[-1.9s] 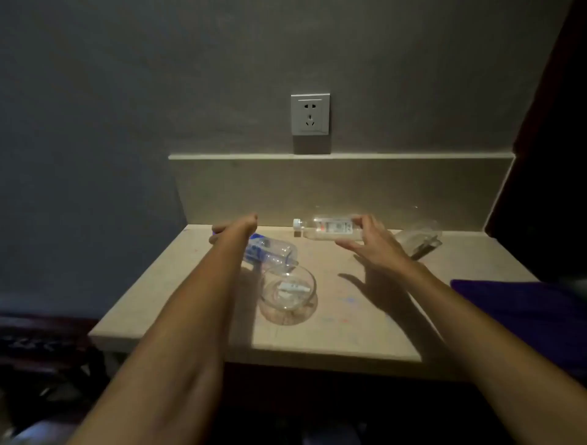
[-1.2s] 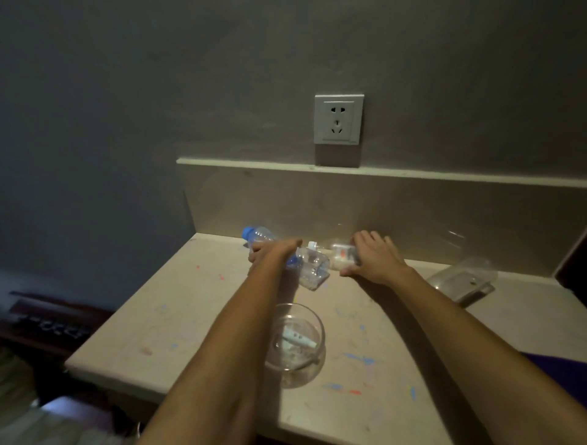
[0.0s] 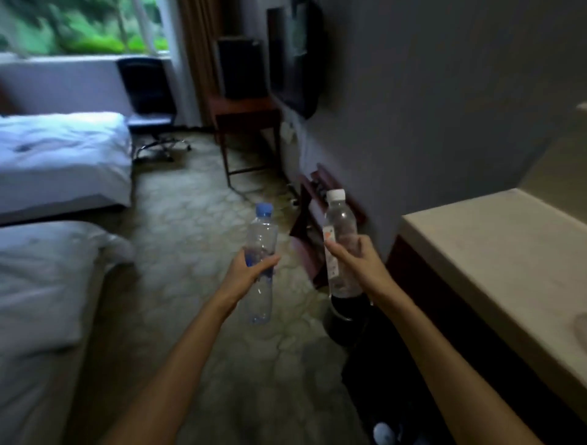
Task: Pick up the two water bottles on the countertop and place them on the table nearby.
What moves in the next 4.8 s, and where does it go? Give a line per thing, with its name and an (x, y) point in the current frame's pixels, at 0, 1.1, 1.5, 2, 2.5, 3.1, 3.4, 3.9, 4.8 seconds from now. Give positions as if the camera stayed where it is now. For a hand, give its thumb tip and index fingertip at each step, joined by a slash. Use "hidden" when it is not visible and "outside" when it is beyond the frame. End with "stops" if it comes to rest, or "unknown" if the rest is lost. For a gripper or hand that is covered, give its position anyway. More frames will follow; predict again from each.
clear bottle with blue cap: (260, 264) (159, 233) (156, 181) (163, 154) (156, 124) (187, 93) (214, 91) (239, 94) (242, 98)
small clear bottle with white cap: (341, 244) (228, 225) (205, 173) (201, 151) (187, 119) (208, 95) (224, 94) (240, 99) (242, 104)
left hand: (278, 259)/(265, 254) (170, 222)/(167, 232) (163, 173)/(163, 179) (168, 145)/(169, 154) (161, 117)/(159, 123) (189, 88)/(190, 92) (215, 88)/(216, 89) (237, 94)/(241, 91) (235, 100)/(239, 102)
right hand: (327, 245)/(342, 246) (218, 224)/(228, 231) (196, 171)/(206, 176) (192, 146)/(203, 155) (179, 115)/(189, 121) (204, 89)/(210, 95) (221, 90)/(228, 95) (236, 97)/(244, 99) (234, 107)/(243, 106)

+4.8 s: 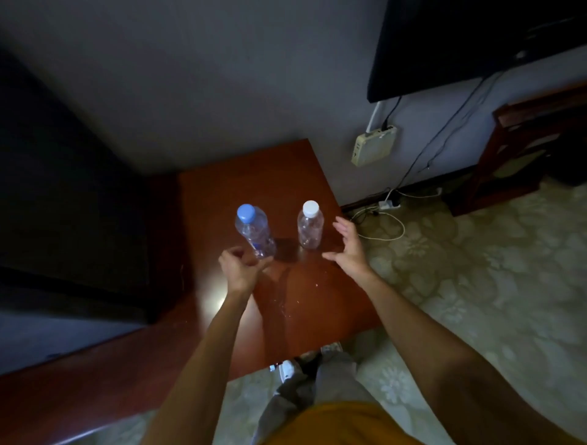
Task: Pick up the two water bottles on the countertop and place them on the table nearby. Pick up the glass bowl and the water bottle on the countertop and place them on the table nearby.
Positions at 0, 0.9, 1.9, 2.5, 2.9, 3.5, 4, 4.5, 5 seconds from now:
left hand: (274, 257)/(244, 254) (493, 357)/(482, 362) outside outside outside outside outside outside outside
right hand: (321, 259)/(336, 221) outside outside outside outside outside outside outside outside

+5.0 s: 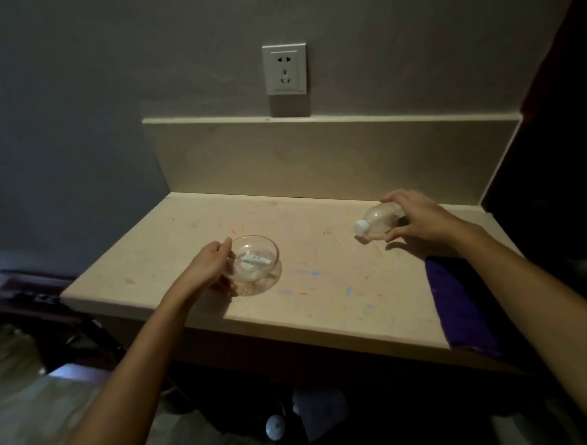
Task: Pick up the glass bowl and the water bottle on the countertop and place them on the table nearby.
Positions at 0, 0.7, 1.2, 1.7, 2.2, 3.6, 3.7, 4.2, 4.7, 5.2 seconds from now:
clear bottle with white cap and white label: (387, 217) (383, 218) (262, 207) outside outside outside outside outside outside outside
glass bowl: (250, 259) (252, 256) (164, 263) outside outside outside outside outside outside outside
left hand: (229, 239)/(233, 259) (228, 241)/(239, 254) (134, 252)/(150, 266) outside outside outside outside outside outside outside
right hand: (385, 241)/(383, 204) (363, 238)/(372, 210) (232, 209)/(252, 190) outside outside outside outside outside outside outside

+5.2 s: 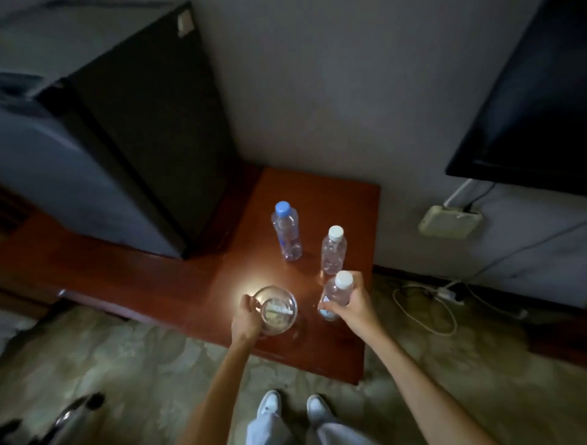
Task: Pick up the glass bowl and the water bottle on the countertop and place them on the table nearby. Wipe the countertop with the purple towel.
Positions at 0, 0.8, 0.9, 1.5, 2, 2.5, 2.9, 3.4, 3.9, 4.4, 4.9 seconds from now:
glass bowl: (273, 310) (276, 296) (274, 295) (274, 295) hidden hidden hidden hidden hidden hidden hidden
left hand: (253, 301)/(258, 308) (262, 276)/(258, 287) (252, 278)/(247, 289) (333, 426)/(321, 436) outside outside outside outside outside outside unknown
right hand: (318, 309)/(341, 280) (309, 313)/(338, 290) (316, 326)/(348, 301) outside outside outside outside outside unknown

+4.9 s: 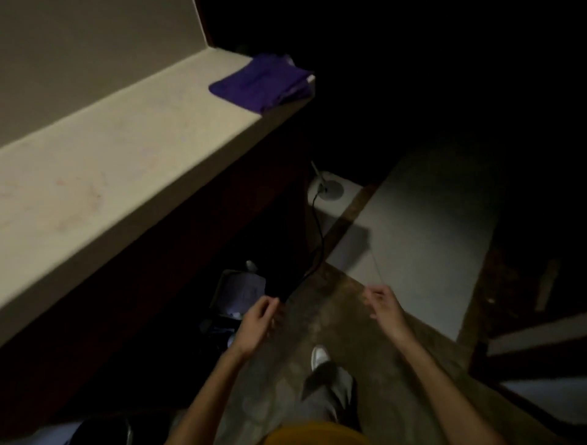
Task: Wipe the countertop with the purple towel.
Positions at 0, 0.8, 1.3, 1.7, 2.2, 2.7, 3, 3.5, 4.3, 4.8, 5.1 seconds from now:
purple towel: (261, 83) (259, 88) (232, 88) (201, 82) (230, 93) (230, 105) (173, 96) (192, 106) (154, 117) (145, 116) (187, 158)
left hand: (284, 300)/(281, 315) (260, 83)/(238, 82) (226, 69)/(204, 68) (189, 66)/(173, 63) (223, 82)/(203, 78) (221, 104)/(204, 104) (158, 75)/(141, 74) (181, 92)/(163, 90) (135, 96)/(116, 89) (130, 100)/(110, 93) (172, 140)/(161, 152)
right hand: (367, 297)/(366, 296) (277, 69)/(264, 62) (231, 62)/(217, 52) (198, 63)/(187, 51) (232, 73)/(215, 64) (226, 73)/(205, 64) (167, 74)/(156, 66) (191, 86)/(176, 75) (148, 93)/(136, 83) (142, 94)/(133, 84) (191, 139)/(176, 132)

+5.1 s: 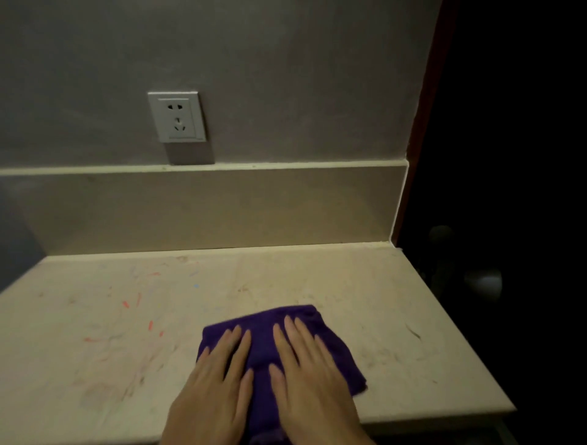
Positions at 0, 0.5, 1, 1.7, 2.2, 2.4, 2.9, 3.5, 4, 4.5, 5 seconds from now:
purple towel: (264, 372) (244, 313) (232, 273) (196, 350) (187, 275) (185, 283) (156, 391) (133, 278) (48, 388) (58, 335) (77, 285)
left hand: (248, 366)/(246, 348) (226, 302)/(227, 278) (222, 262)/(219, 247) (173, 339)/(187, 308) (173, 263)/(175, 253) (170, 273)/(171, 256) (124, 383)/(139, 352) (115, 266)/(121, 254) (19, 379)/(54, 344) (36, 321)/(59, 294) (54, 274)/(66, 257)
right hand: (270, 374)/(272, 340) (247, 298)/(253, 272) (235, 262)/(245, 246) (198, 343)/(211, 315) (188, 265)/(203, 252) (188, 273)/(200, 254) (161, 385)/(179, 350) (133, 270)/(147, 252) (51, 380)/(78, 343) (54, 318)/(82, 290) (75, 278)/(98, 260)

